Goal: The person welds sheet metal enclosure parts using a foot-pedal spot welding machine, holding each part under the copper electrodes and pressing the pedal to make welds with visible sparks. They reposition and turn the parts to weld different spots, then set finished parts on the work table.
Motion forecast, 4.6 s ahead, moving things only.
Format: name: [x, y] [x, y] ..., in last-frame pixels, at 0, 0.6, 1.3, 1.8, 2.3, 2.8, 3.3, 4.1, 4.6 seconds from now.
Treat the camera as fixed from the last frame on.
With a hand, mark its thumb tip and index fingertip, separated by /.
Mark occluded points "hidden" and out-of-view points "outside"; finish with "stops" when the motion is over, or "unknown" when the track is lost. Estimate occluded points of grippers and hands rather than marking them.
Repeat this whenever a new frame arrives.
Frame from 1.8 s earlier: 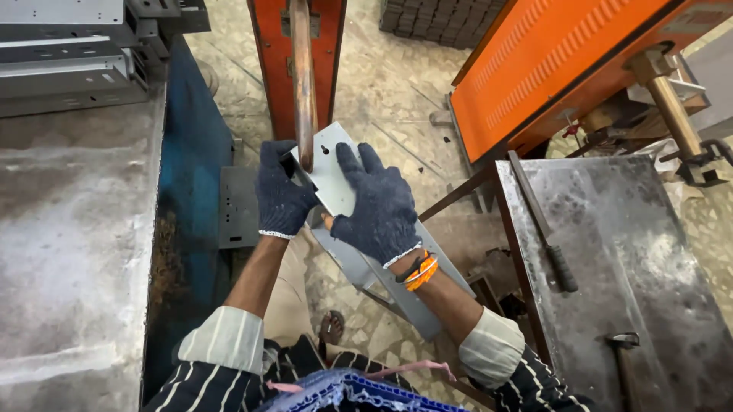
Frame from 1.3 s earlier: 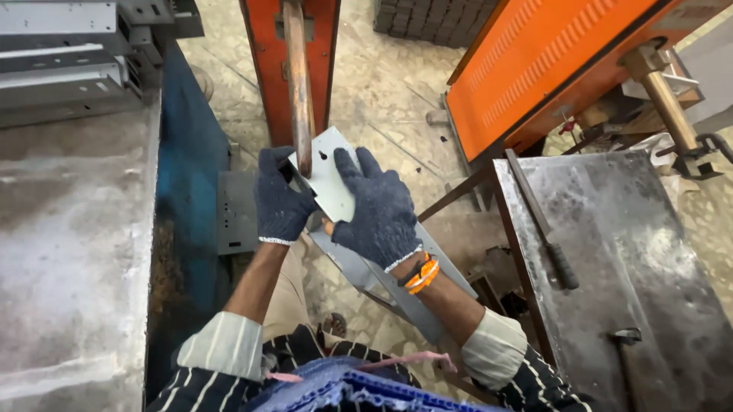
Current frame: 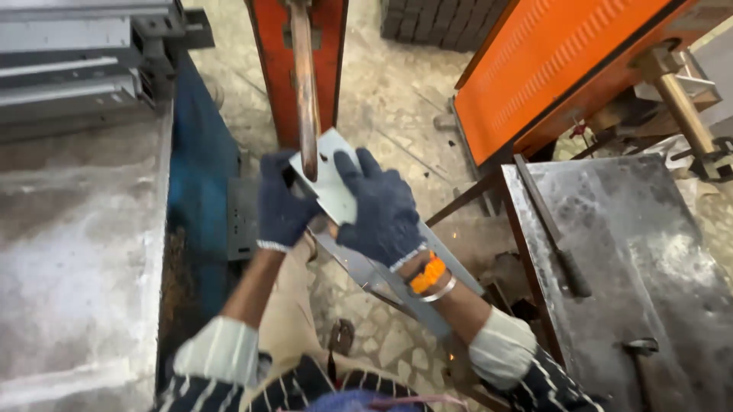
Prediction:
gray sheet metal enclosure frame: [376, 246] [400, 217] [401, 224] [371, 260] [395, 282] [431, 296] [415, 268] [296, 272] [335, 289]
small flat metal strip: hidden hidden hidden hidden hidden [339, 241] [324, 214] [379, 257] [331, 250]
left hand: [333, 195]/[295, 161] [350, 198]/[302, 176] [354, 203]/[306, 174] [339, 216]/[308, 178] [349, 255]/[315, 212] [342, 248]/[343, 234] [313, 231]/[317, 233] [376, 270]/[374, 262] [206, 287]/[197, 261]
right hand: [334, 225]/[341, 152] [369, 221]/[336, 164] [368, 234]/[343, 166] [341, 246]/[361, 168] [342, 272]/[364, 198] [385, 287]/[396, 216] [508, 308]/[558, 212] [361, 282]/[364, 268] [359, 305]/[372, 286]

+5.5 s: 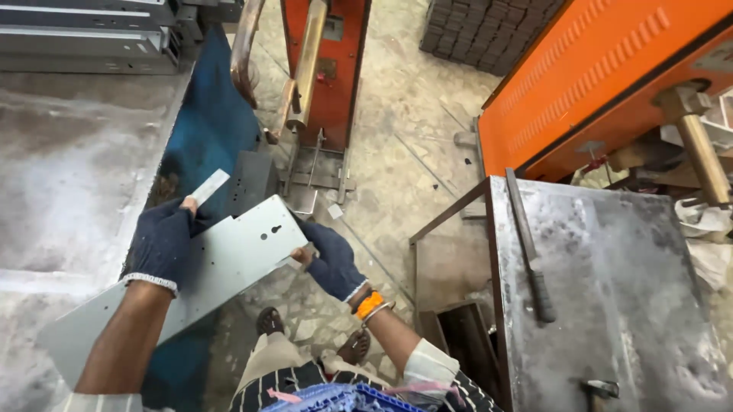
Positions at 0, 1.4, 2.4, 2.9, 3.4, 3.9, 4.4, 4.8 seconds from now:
gray sheet metal enclosure frame: [189, 280] [209, 204] [216, 202] [215, 207] [211, 210] [209, 210] [209, 206] [215, 206]
small flat metal strip: [207, 188] [223, 117] [314, 142] [296, 154] [290, 153] hidden hidden hidden
left hand: [193, 200]/[202, 211] [205, 127]/[221, 145] [251, 146]/[248, 114] [257, 143]/[256, 113] [255, 137]/[249, 113] [254, 134]/[251, 112] stops
right hand: [291, 254]/[300, 222] [264, 183]/[301, 132] [325, 155]/[321, 136] [316, 131]/[309, 125] [310, 124]/[303, 122] [281, 164]/[310, 124] stops

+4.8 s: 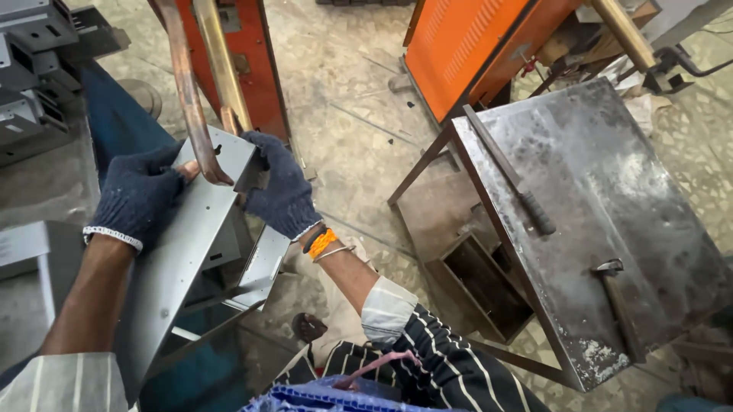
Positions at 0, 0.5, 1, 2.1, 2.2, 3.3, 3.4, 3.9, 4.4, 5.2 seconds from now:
gray sheet metal enclosure frame: [189, 263] [189, 264] [191, 242] [192, 261] [193, 259] [197, 261] [196, 260] [193, 259] [184, 257] [180, 258]
right hand: [240, 194]/[248, 139] [230, 191]/[252, 137] [237, 178]/[254, 128] [235, 190]/[247, 138] [237, 191]/[246, 137] [257, 155]/[245, 143] [255, 174]/[242, 143] [232, 192]/[250, 146] [226, 195]/[245, 146] [228, 205]/[243, 153]

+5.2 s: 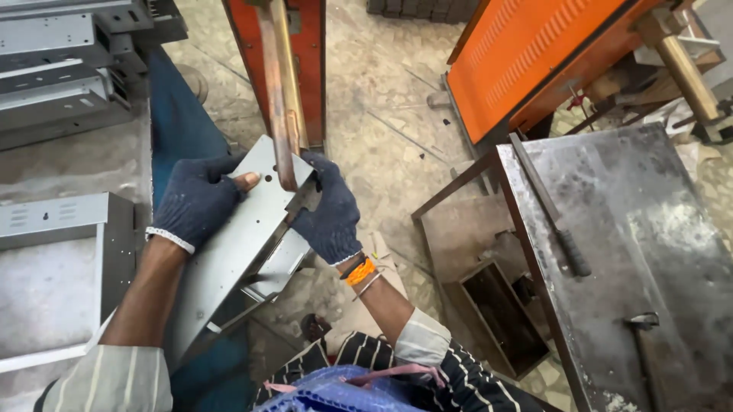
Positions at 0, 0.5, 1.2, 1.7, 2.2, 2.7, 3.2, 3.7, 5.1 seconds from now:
gray sheet metal enclosure frame: [235, 252] [226, 251] [189, 241] [204, 272] [262, 320] [348, 303] [434, 250] [619, 337] outside
small flat metal strip: hidden hidden hidden [329, 222] [374, 195] [421, 220] [473, 170] [487, 170] [634, 199]
left hand: [255, 172]/[246, 158] [252, 172]/[242, 154] [249, 164]/[237, 157] [246, 163]/[223, 192] [291, 214]/[290, 228] [423, 236]/[417, 234] [483, 179]/[477, 178] [509, 173]/[514, 171] [652, 198]/[636, 208]
right hand: [286, 206]/[309, 158] [286, 200]/[312, 159] [306, 237]/[306, 179] [314, 216]/[319, 182] [389, 195]/[388, 193] [495, 257]/[477, 229] [487, 275]/[508, 269] [591, 278]/[617, 299] outside

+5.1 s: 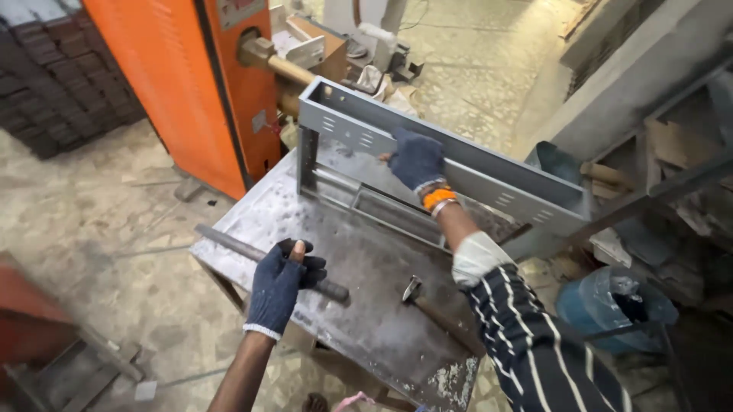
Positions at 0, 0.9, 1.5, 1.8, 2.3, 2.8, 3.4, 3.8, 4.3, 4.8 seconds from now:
gray sheet metal enclosure frame: [435, 183] [451, 143] hidden hidden hidden hidden hidden hidden hidden hidden
small flat metal strip: [293, 252] [259, 249] [170, 295] [108, 395] hidden hidden hidden hidden hidden outside
left hand: [298, 246]/[308, 250] [273, 244]/[284, 251] [180, 281]/[188, 282] [123, 373]/[123, 379] outside outside outside outside outside outside
right hand: [377, 158]/[394, 139] [373, 127]/[384, 116] [259, 206]/[263, 182] [129, 365]/[153, 358] outside outside outside outside outside outside

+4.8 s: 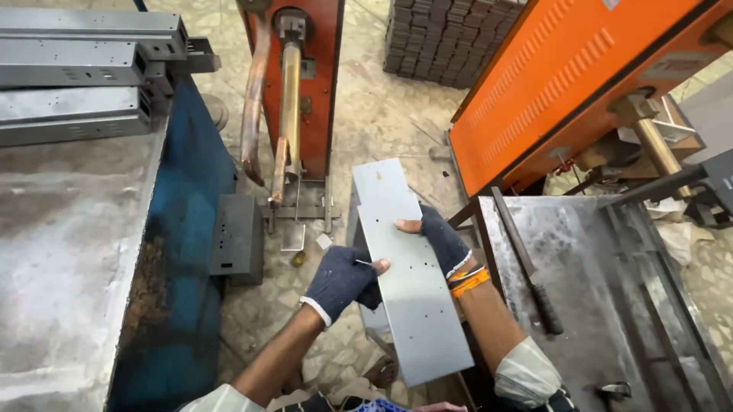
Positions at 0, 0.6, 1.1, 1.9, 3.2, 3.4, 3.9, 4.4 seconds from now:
gray sheet metal enclosure frame: [407, 272] [334, 274] [331, 308] [276, 265] [280, 270] [290, 270] [291, 280] [278, 286]
small flat metal strip: [364, 262] [287, 275] [283, 316] [294, 294] [251, 211] [244, 197] stops
left hand: [386, 261]/[379, 277] [320, 263]/[319, 274] [329, 333]/[330, 325] [310, 301]/[310, 286] [249, 201]/[256, 185] [269, 206]/[264, 185] stops
right hand: [401, 223]/[387, 213] [343, 220]/[330, 215] [330, 258]/[317, 244] [275, 267]/[298, 194] [292, 269]/[302, 199] [287, 261]/[298, 190] [283, 261]/[291, 185] [281, 262]/[290, 185]

